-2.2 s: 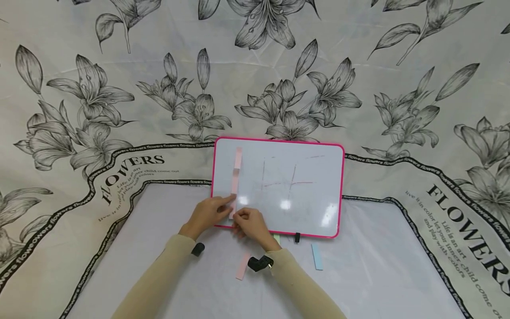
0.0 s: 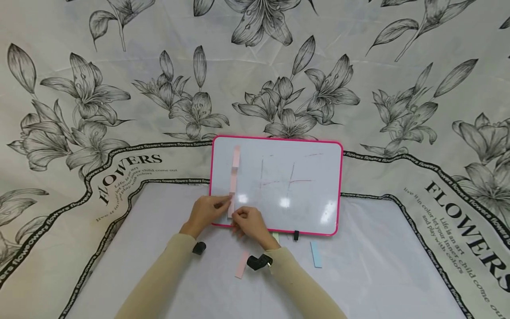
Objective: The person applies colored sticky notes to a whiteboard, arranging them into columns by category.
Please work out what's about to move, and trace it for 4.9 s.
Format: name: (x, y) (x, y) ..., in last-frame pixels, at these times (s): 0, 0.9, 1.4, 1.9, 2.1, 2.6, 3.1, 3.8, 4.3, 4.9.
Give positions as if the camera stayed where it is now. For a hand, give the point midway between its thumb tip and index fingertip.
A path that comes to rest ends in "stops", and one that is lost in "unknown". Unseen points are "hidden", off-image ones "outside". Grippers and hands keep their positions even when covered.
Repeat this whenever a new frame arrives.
left hand: (239, 200) (239, 201) (242, 196) (241, 196) (241, 196) (241, 200) (232, 202) (246, 240) (260, 263) (235, 259)
right hand: (240, 216) (239, 216) (240, 216) (240, 216) (240, 216) (240, 216) (240, 217) (274, 242) (301, 262) (288, 249)

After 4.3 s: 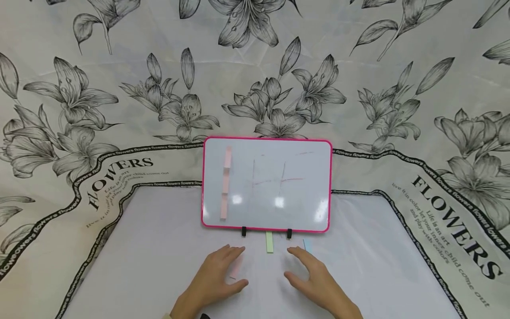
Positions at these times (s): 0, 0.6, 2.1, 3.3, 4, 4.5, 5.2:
green sticky note pad: (269, 242) (269, 242) (271, 256) stops
left hand: (253, 263) (229, 259) (245, 272) (261, 274) (262, 265) (270, 262) (280, 259)
right hand: (294, 260) (281, 247) (275, 272) (281, 267) (276, 266) (279, 260) (284, 253)

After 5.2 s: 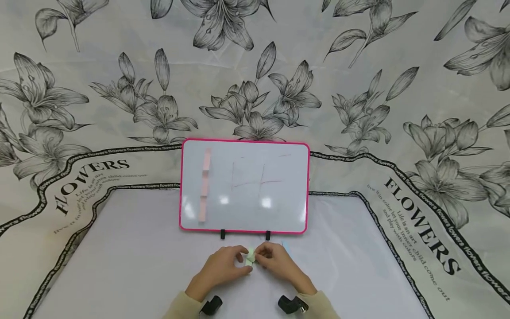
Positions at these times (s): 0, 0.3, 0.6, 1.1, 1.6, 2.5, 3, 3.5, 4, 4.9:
green sticky note: (252, 254) (252, 255) (253, 253) (253, 255) (252, 252) (253, 252) (253, 254) (259, 248) (264, 244) (259, 240)
left hand: (258, 261) (257, 261) (253, 261) (257, 265) (255, 264) (256, 266) (256, 266) (257, 266) (258, 267) (245, 247)
right hand: (262, 254) (263, 253) (264, 252) (263, 252) (262, 249) (265, 246) (266, 253) (272, 242) (280, 236) (275, 242)

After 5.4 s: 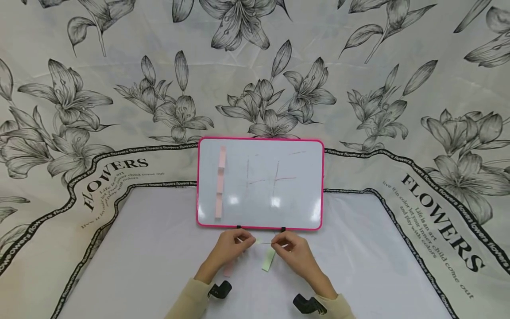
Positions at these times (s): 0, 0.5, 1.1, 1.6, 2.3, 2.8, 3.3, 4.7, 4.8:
green sticky note: (265, 243) (261, 248) (261, 242) (262, 237) (255, 197) (257, 169) (259, 158) stops
left hand: (263, 240) (260, 246) (262, 236) (266, 228) (266, 186) (266, 158) (266, 148) stops
right hand: (279, 243) (276, 247) (277, 244) (270, 245) (262, 205) (262, 177) (264, 167) stops

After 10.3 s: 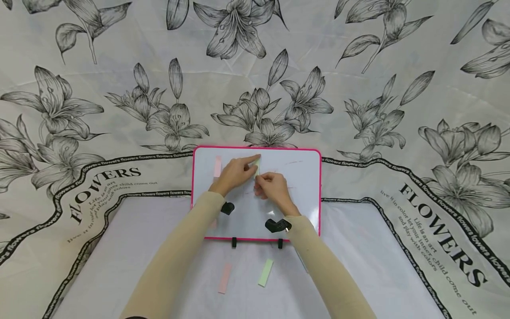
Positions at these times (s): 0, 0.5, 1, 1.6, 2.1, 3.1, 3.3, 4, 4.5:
left hand: (267, 160) (265, 164) (264, 167) (265, 207) (259, 255) (232, 284) (230, 285) (239, 286) (238, 285)
right hand: (264, 178) (271, 176) (271, 172) (280, 196) (286, 253) (278, 275) (273, 274) stops

